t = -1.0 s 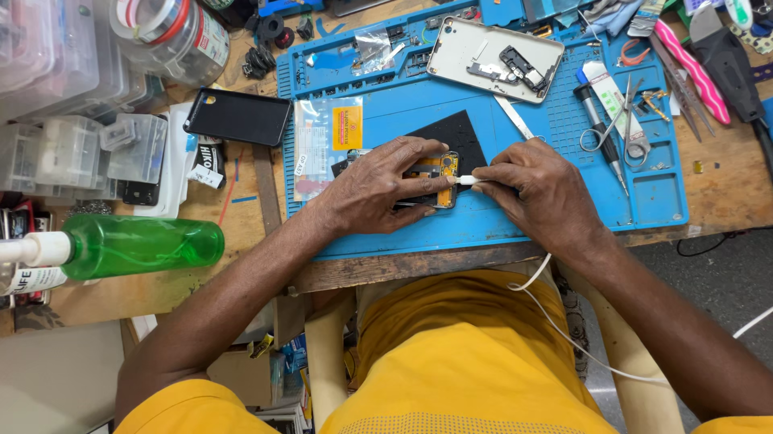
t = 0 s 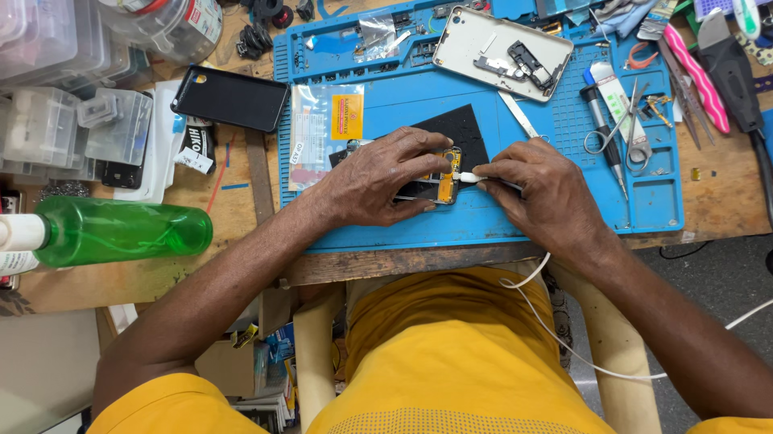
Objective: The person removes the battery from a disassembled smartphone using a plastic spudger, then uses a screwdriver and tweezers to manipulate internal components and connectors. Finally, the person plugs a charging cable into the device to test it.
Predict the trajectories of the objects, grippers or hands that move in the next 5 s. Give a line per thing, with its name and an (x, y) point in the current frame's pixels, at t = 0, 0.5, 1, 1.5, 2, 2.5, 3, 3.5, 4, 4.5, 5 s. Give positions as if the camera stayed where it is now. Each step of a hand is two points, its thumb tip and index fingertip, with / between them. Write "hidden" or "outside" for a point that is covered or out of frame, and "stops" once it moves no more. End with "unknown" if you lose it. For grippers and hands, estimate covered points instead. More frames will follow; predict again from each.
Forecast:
black-handled knife: (727, 66) (727, 66) (727, 66) (727, 66) (712, 75) (768, 86) (500, 133) (509, 156) (519, 153) (498, 162) (489, 161)
opened smartphone with orange flex cable: (413, 176) (415, 176) (412, 173) (412, 153) (406, 149) (419, 147) (425, 146) (421, 148) (403, 149) (425, 145) (429, 148)
left hand: (428, 205)/(449, 169) (431, 207)/(458, 180) (420, 204)/(448, 177) (428, 184)/(455, 158) (425, 185)/(450, 157) (433, 183)/(457, 158) (447, 180)/(472, 152) (450, 186)/(477, 125) (332, 174)/(323, 162) (404, 180)/(396, 137) (405, 192)/(393, 142)
right hand: (484, 187)/(479, 175) (487, 192)/(483, 176) (591, 205)/(600, 182) (617, 116)/(623, 88) (733, 87)/(739, 61) (744, 106)/outside (505, 164)/(509, 143) (523, 173)/(531, 138) (560, 183)/(563, 152) (506, 177)/(495, 145) (517, 179)/(509, 151)

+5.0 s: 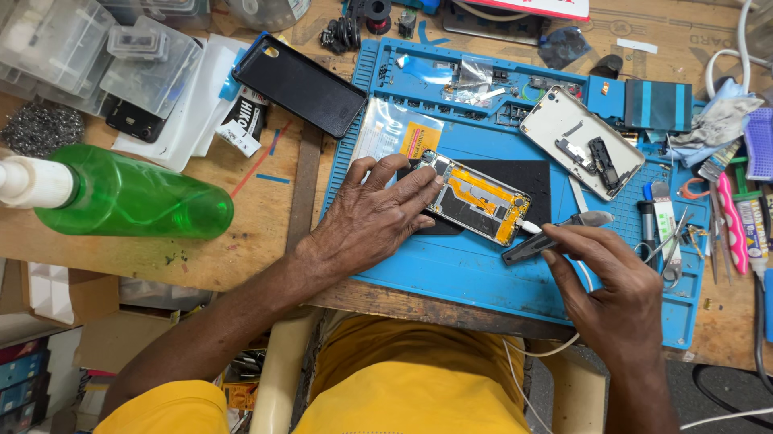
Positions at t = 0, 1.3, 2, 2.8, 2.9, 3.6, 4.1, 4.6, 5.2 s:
black-handled knife: (546, 239) (506, 263) stops
left hand: (432, 231)/(434, 179) (436, 229)/(447, 181) (426, 214)/(436, 182) (435, 215)/(442, 181) (434, 212)/(442, 180) (427, 209)/(437, 180) (433, 203)/(442, 176) (429, 204)/(443, 177) (325, 226)/(322, 214)
right hand: (545, 254)/(548, 227) (522, 193)/(505, 164) (484, 201)/(456, 174) (490, 195)/(461, 176) (484, 194)/(462, 175) (495, 174)/(456, 170) (487, 185)/(472, 172) (484, 185)/(465, 172) (575, 293)/(557, 276)

